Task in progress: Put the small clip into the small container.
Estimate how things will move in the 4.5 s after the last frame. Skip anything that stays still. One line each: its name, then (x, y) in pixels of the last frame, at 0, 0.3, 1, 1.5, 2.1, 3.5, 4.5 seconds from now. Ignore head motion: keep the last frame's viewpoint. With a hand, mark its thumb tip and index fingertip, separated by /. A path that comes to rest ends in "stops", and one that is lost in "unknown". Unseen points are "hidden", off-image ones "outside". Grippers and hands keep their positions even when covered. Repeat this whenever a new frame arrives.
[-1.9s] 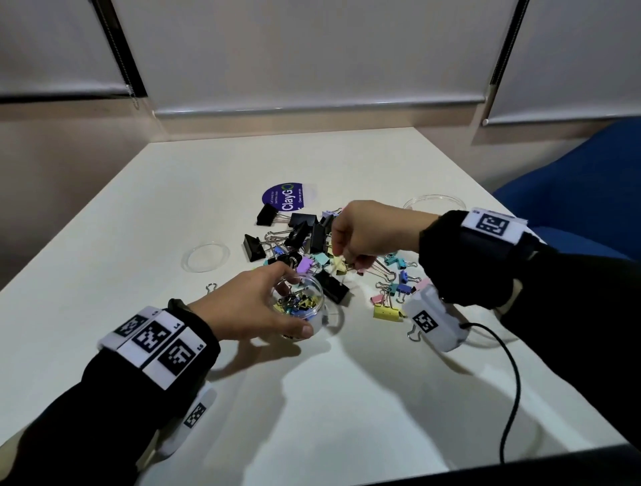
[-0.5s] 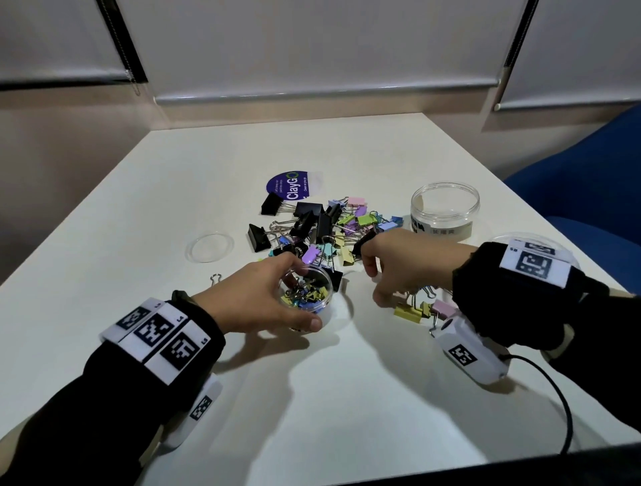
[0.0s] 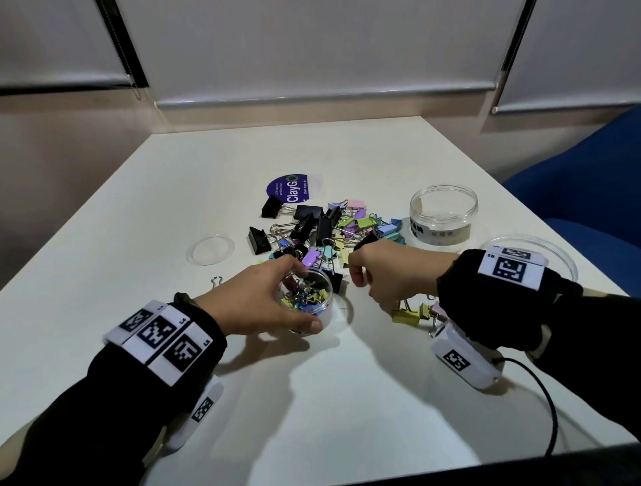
small clear plastic container: (306, 300) (307, 299) (307, 299) (308, 299) (306, 299) (358, 316) (354, 310)
left hand: (323, 328)/(309, 276) (322, 327)/(311, 276) (320, 326)/(310, 274) (321, 326)/(310, 276) (320, 327)/(311, 278) (369, 350)/(363, 285) (369, 346)/(357, 281)
right hand: (383, 284)/(361, 283) (377, 254)/(371, 267) (375, 267)/(374, 258) (371, 251)/(381, 255) (342, 259)/(315, 246) (379, 269)/(384, 279) (422, 252)/(417, 257)

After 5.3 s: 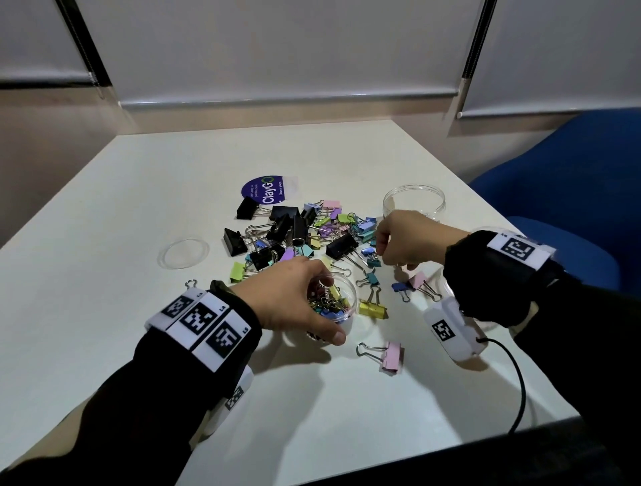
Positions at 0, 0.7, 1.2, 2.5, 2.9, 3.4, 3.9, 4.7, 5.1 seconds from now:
small teal binder clip: (372, 280) (372, 280) (372, 280) (369, 281) hidden hidden hidden (338, 277) hidden
right hand: (394, 256)/(384, 259) (399, 294)/(399, 273) (404, 300)/(404, 287) (366, 288)/(366, 274) (372, 272)/(370, 272) (384, 237)/(385, 248) (372, 267)/(370, 255) (337, 273)/(330, 268) (363, 248)/(354, 251)

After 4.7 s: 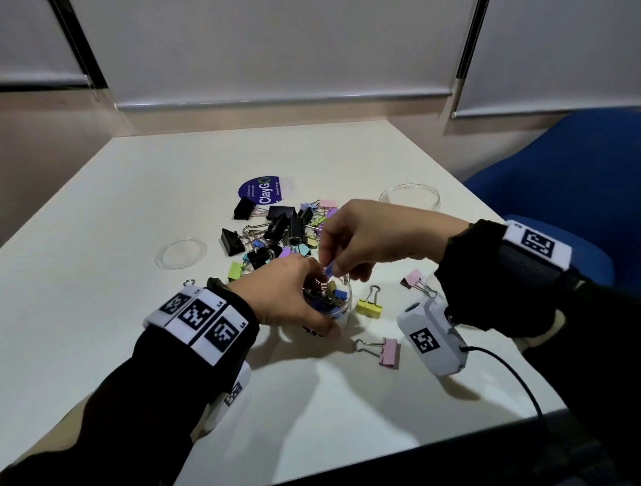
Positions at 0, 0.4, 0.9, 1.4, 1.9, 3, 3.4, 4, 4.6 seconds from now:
small teal binder clip: (368, 262) (368, 262) (367, 270) (351, 269) (329, 269) hidden hidden hidden hidden
small teal binder clip: hidden hidden hidden hidden hidden (371, 257) (371, 257) (370, 263) (333, 274)
right hand: (334, 270)/(327, 265) (359, 246)/(350, 248) (380, 272)/(370, 272) (377, 255)/(368, 267) (342, 276)/(324, 264) (390, 256)/(379, 253) (383, 250)/(379, 252) (376, 275)/(374, 264) (341, 276)/(325, 272)

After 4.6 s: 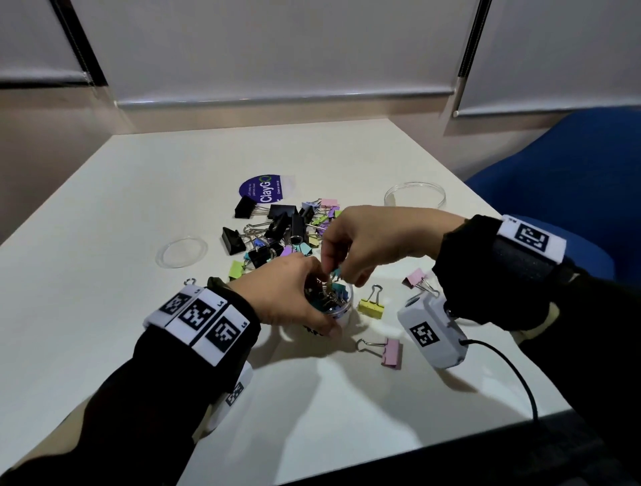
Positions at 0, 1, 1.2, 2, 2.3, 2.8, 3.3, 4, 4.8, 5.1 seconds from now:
small teal binder clip: hidden hidden hidden (364, 235) (364, 235) (364, 235) (364, 235) (356, 241) (345, 251) (329, 288)
right hand: (344, 276)/(328, 271) (373, 221)/(349, 218) (374, 235)/(336, 239) (401, 235)/(391, 243) (385, 228)/(373, 233) (380, 245)/(374, 250) (375, 218)/(372, 225) (373, 235)/(374, 235) (350, 253)/(342, 247) (317, 273)/(311, 263)

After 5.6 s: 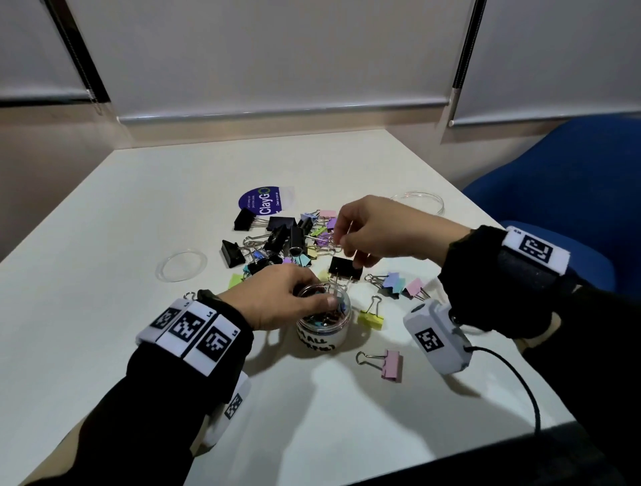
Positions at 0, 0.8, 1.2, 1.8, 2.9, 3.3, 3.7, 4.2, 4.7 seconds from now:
small clear plastic container: (324, 319) (324, 319) (327, 318) (329, 320) (350, 335) (350, 338) (350, 338) (352, 336) (344, 327)
small blue binder clip: hidden hidden hidden (388, 256) (374, 296) (366, 317) (374, 329) (374, 330) (366, 323)
left hand: (339, 298)/(321, 300) (346, 322)/(327, 300) (334, 354)/(330, 299) (336, 355)/(332, 299) (348, 341)/(345, 296) (328, 299)/(336, 293) (313, 291)/(331, 295) (356, 352)/(354, 299) (349, 349)/(352, 291)
right hand: (351, 240)/(338, 244) (374, 226)/(370, 230) (373, 243)/(372, 246) (383, 213)/(369, 224) (357, 279)/(349, 272) (359, 320)/(346, 307) (358, 285)/(336, 298) (369, 208)/(355, 214) (359, 228)/(347, 230)

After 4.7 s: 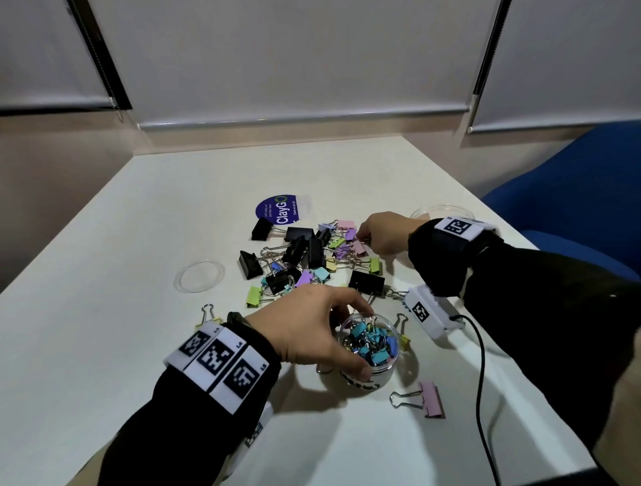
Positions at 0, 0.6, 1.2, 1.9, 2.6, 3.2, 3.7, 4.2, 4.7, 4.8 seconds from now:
small clear plastic container: (368, 350) (367, 348) (367, 348) (366, 346) (372, 341) (370, 336) (372, 335) (357, 322) stops
black binder clip: (278, 283) (278, 283) (278, 283) (278, 283) (278, 283) (278, 283) (278, 283) (277, 283) (277, 285) (264, 278)
small teal binder clip: (376, 248) (376, 248) (370, 254) (361, 267) hidden hidden hidden hidden hidden hidden
left hand: (373, 374)/(375, 310) (372, 370)/(372, 308) (368, 374)/(371, 307) (362, 374)/(368, 309) (349, 360)/(356, 313) (291, 247)/(304, 241) (248, 269)/(271, 278) (255, 271)/(277, 271) (287, 267)/(262, 277) (273, 259)/(251, 267)
right hand: (379, 241)/(366, 242) (382, 246)/(372, 247) (368, 256)/(374, 249) (366, 265)/(358, 262) (375, 367)/(344, 302) (375, 358)/(349, 297) (378, 362)/(349, 301) (372, 338)/(342, 292) (369, 337)/(338, 291) (365, 336)/(336, 291)

